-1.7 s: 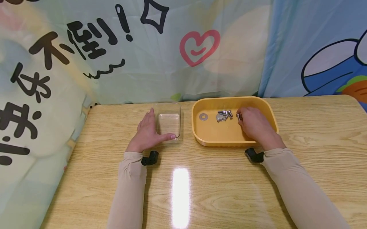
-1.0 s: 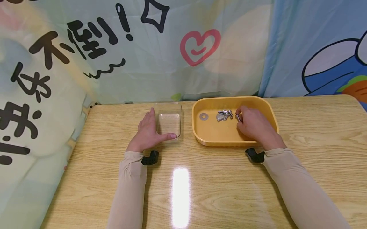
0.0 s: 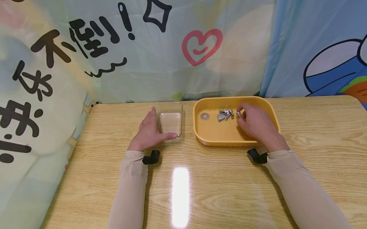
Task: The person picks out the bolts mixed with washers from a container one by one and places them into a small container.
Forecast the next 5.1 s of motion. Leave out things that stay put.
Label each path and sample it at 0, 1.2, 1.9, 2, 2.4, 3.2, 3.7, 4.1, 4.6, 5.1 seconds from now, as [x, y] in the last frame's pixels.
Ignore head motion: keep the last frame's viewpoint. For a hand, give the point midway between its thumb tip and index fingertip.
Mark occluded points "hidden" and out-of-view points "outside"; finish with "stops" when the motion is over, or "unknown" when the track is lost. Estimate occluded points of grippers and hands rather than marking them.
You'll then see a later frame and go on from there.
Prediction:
silver bolt: [240, 114] [229, 113] [213, 115] [211, 115] [202, 116] [190, 119] [183, 121] [181, 121] [179, 124] [177, 127]
right hand: [247, 115] [237, 114] [222, 114] [220, 115] [212, 116] [200, 119] [193, 120] [190, 121] [188, 124] [189, 126]

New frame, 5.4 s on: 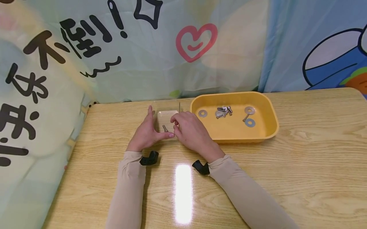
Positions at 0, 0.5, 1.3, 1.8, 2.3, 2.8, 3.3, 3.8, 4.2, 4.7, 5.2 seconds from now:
right hand: [186, 124] [186, 123] [197, 115] [202, 112] [209, 110] [214, 108] [218, 107] [222, 107] [225, 108] [229, 109] [234, 111]

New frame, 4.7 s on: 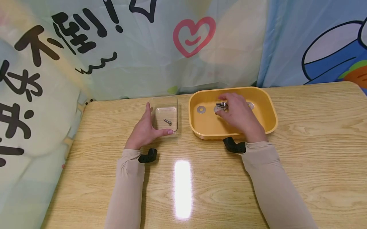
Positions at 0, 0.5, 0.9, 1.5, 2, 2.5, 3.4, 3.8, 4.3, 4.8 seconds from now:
silver bolt: [228, 106] [228, 106] [228, 106] [229, 108] [228, 111] [228, 111] [226, 112] [226, 110] [221, 109] [214, 109]
right hand: [228, 105] [233, 107] [233, 108] [238, 108] [238, 110] [236, 111] [236, 113] [235, 112] [230, 111] [224, 109]

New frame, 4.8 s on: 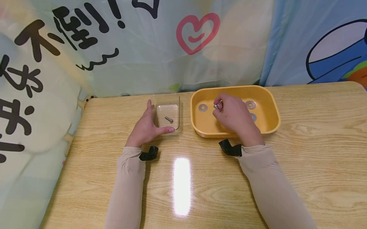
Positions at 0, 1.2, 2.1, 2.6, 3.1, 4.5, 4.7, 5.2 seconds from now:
silver bolt: [217, 107] [197, 111] [180, 111] [176, 114] hidden [159, 125] stops
right hand: [227, 108] [207, 111] [193, 112] [190, 115] [188, 115] [207, 110] [211, 109] [224, 106]

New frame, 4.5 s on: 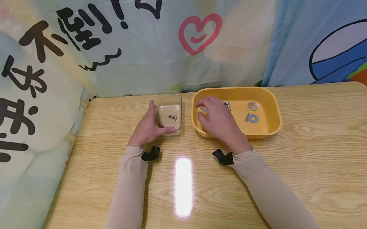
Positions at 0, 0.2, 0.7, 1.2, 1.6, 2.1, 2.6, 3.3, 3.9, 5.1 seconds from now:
right hand: [209, 110] [213, 109] [226, 107] [232, 107] [236, 109] [236, 112] [238, 113] [239, 114] [238, 112] [236, 108]

